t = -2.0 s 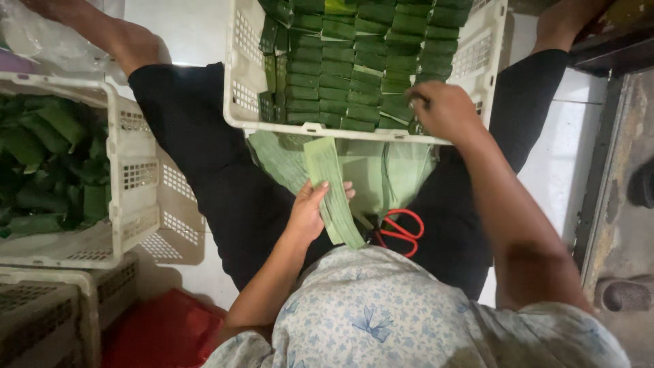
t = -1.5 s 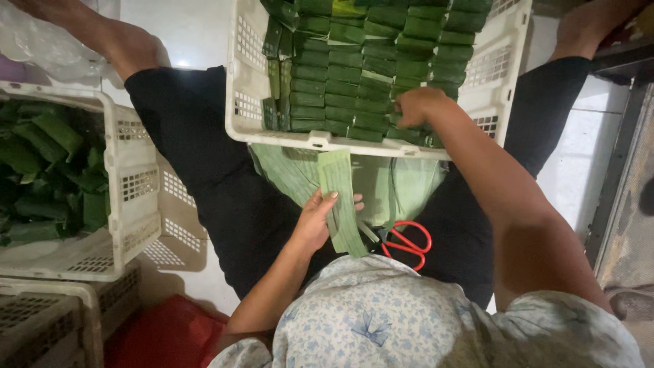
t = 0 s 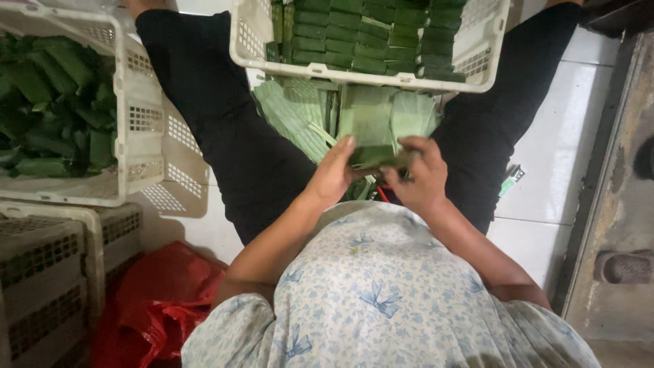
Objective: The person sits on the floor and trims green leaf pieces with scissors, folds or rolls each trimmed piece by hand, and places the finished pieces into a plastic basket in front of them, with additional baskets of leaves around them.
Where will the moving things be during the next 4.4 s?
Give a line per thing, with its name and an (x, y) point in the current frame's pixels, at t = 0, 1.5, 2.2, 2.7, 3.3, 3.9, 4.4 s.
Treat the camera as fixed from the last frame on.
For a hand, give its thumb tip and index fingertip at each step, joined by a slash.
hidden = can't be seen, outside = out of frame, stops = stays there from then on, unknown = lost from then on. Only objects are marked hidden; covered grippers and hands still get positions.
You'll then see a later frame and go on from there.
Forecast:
narrow pale green leaf strip: (368, 131) (351, 173) (384, 179) (384, 178) (393, 151) (355, 135) hidden
small dark green leaf roll: (374, 157) (355, 175) (385, 171) (385, 170) (394, 143) (357, 126) hidden
wide green leaf wrapper: (370, 107) (370, 107) (370, 107) (374, 112) (364, 87) (360, 95) (371, 126)
small teal stapler: hidden hidden (417, 198) (415, 198) (414, 182) (386, 164) (385, 172)
left hand: (354, 143)/(366, 135) (357, 179)/(356, 172) (335, 116)/(332, 116) (336, 115)/(332, 115) (313, 126)/(319, 123) (337, 152)/(338, 135) (356, 154)/(359, 140)
right hand: (388, 168)/(397, 158) (365, 181)/(366, 168) (393, 183)/(390, 166) (395, 182)/(389, 163) (403, 155)/(403, 135) (367, 144)/(368, 115) (367, 149)/(363, 143)

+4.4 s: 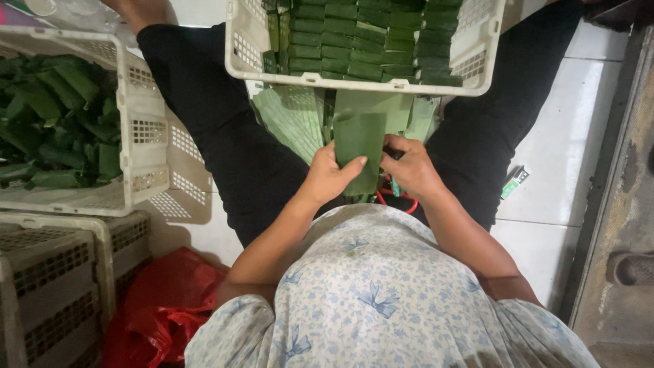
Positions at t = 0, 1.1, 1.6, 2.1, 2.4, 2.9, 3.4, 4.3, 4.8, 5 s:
wide green leaf wrapper: (359, 151) (359, 167) (363, 189) (364, 200) (363, 201) (364, 204) (356, 194) (345, 210) (347, 194) (354, 166)
small teal stapler: (393, 177) (390, 165) (392, 188) (388, 176) (390, 179) (391, 174) (387, 203) (374, 191) (393, 170) (409, 167)
left hand: (363, 161)/(366, 147) (360, 160)/(355, 148) (353, 155)/(360, 149) (355, 167)/(356, 158) (354, 165)/(358, 166) (366, 166)/(357, 171) (353, 158)/(365, 168) (363, 187)/(358, 187) (353, 167)/(365, 165) (308, 141)/(347, 139)
right hand: (375, 155)/(372, 148) (370, 159)/(376, 138) (374, 149)/(370, 148) (367, 173)/(371, 166) (370, 177)/(370, 170) (372, 167)/(374, 165) (388, 181)/(376, 174) (364, 200)/(375, 186) (378, 172)/(379, 150) (390, 169)/(394, 146)

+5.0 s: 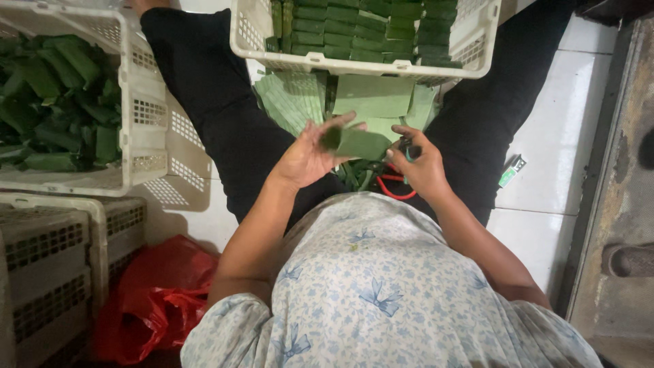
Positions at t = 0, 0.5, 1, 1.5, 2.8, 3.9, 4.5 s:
wide green leaf wrapper: (358, 143) (371, 176) (368, 191) (369, 191) (354, 178) (322, 175) hidden
small teal stapler: (410, 151) (406, 169) (395, 167) (392, 177) (380, 176) (365, 163) (371, 143)
left hand: (312, 119)/(349, 120) (371, 175)/(368, 145) (358, 175)/(363, 169) (361, 173)/(351, 161) (357, 157)/(356, 159) (324, 152)/(325, 150) (220, 124)/(219, 116)
right hand: (391, 154)/(395, 130) (392, 163)/(393, 152) (379, 163)/(378, 159) (373, 176)/(374, 169) (369, 187)/(376, 150) (359, 167)/(355, 148) (313, 128)/(315, 93)

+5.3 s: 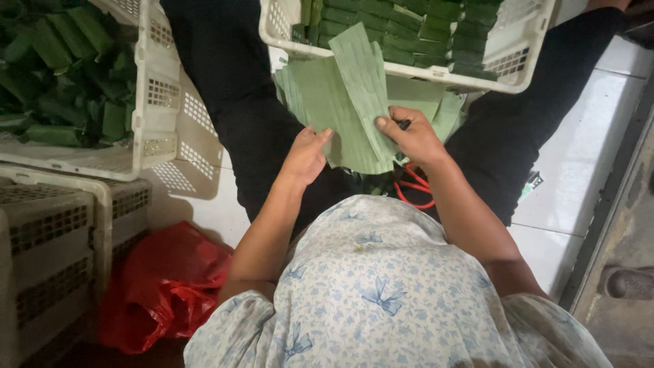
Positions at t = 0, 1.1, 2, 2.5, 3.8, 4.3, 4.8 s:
small teal stapler: (403, 125) (402, 147) hidden hidden hidden hidden hidden
narrow pale green leaf strip: (365, 87) (373, 122) (352, 140) (358, 141) (380, 121) (380, 128) (377, 153)
broad ribbed pale leaf piece: (332, 118) (311, 99) stops
small dark green leaf roll: hidden hidden hidden (462, 59) (389, 138) (379, 153) (375, 167)
left hand: (329, 131)/(334, 116) (306, 132)/(274, 110) (344, 128)/(356, 118) (352, 129)/(361, 122) (380, 126)/(382, 111) (373, 145)/(380, 143) (366, 153)/(377, 145)
right hand: (380, 123)/(377, 129) (379, 141)/(392, 150) (467, 45)/(467, 44) (460, 66)/(460, 48) (402, 162)/(402, 156) (386, 160)/(393, 140) (385, 177)/(386, 161)

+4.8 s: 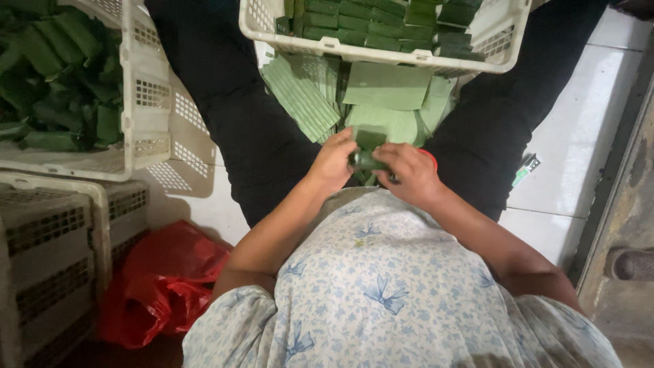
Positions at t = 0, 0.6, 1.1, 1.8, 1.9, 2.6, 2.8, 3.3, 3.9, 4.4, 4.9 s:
small teal stapler: hidden (387, 169) (447, 195) (458, 184) (446, 179) (401, 140) (401, 146) (397, 152) (397, 155) (406, 174) (404, 176)
narrow pale green leaf strip: (369, 146) (368, 167) (427, 174) (444, 156) (429, 153) hidden hidden hidden hidden hidden hidden
small dark green leaf roll: (368, 160) (371, 169) (429, 166) (446, 148) (430, 144) hidden hidden hidden hidden hidden hidden
wide green leaf wrapper: (386, 86) (386, 86) (393, 87) (368, 118) (365, 117) (381, 136) (377, 139) (373, 124) (381, 140) (382, 167) (377, 184)
left hand: (359, 147)/(369, 138) (372, 170)/(357, 169) (389, 125)/(388, 97) (337, 133)/(331, 120) (331, 128)/(310, 109) (368, 149)/(363, 129) (374, 149)/(373, 138) (368, 144)/(369, 137) (370, 148)/(371, 125) (382, 164)/(375, 144) (368, 149)/(371, 144)
right hand: (378, 170)/(377, 154) (370, 184)/(375, 163) (430, 179)/(431, 170) (454, 156)/(448, 141) (438, 152)/(437, 138) (379, 141)/(382, 136) (381, 146)/(377, 141) (380, 153)/(379, 126) (382, 154)/(391, 125) (386, 143)/(382, 138) (386, 141)/(388, 141)

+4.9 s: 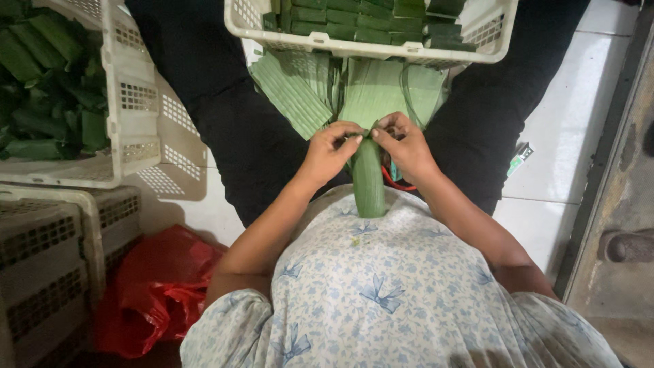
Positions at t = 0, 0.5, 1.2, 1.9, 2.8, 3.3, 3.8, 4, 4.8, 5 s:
small teal stapler: (394, 166) (399, 150) (404, 146) (389, 179) (378, 166) (404, 142) (400, 165) (415, 160) (396, 175) (394, 174)
wide green leaf wrapper: (368, 175) (372, 178) (373, 180) (356, 170) (346, 186) (352, 169) (365, 140) (373, 167) (372, 183) (374, 183)
left hand: (358, 140)/(360, 135) (364, 142)/(369, 135) (373, 147)/(370, 142) (362, 131)/(370, 140) (365, 157)/(365, 155) (356, 138)/(373, 138) (372, 145)/(357, 114) (374, 162)/(369, 128) (361, 166)/(366, 160) (365, 166)/(369, 158)
right hand: (375, 131)/(377, 131) (377, 145)/(380, 138) (385, 144)/(386, 136) (386, 151)/(377, 143) (372, 176)/(379, 158) (386, 146)/(389, 119) (390, 167)/(391, 151) (397, 159)/(396, 146) (379, 171)/(378, 155) (375, 172)/(377, 161)

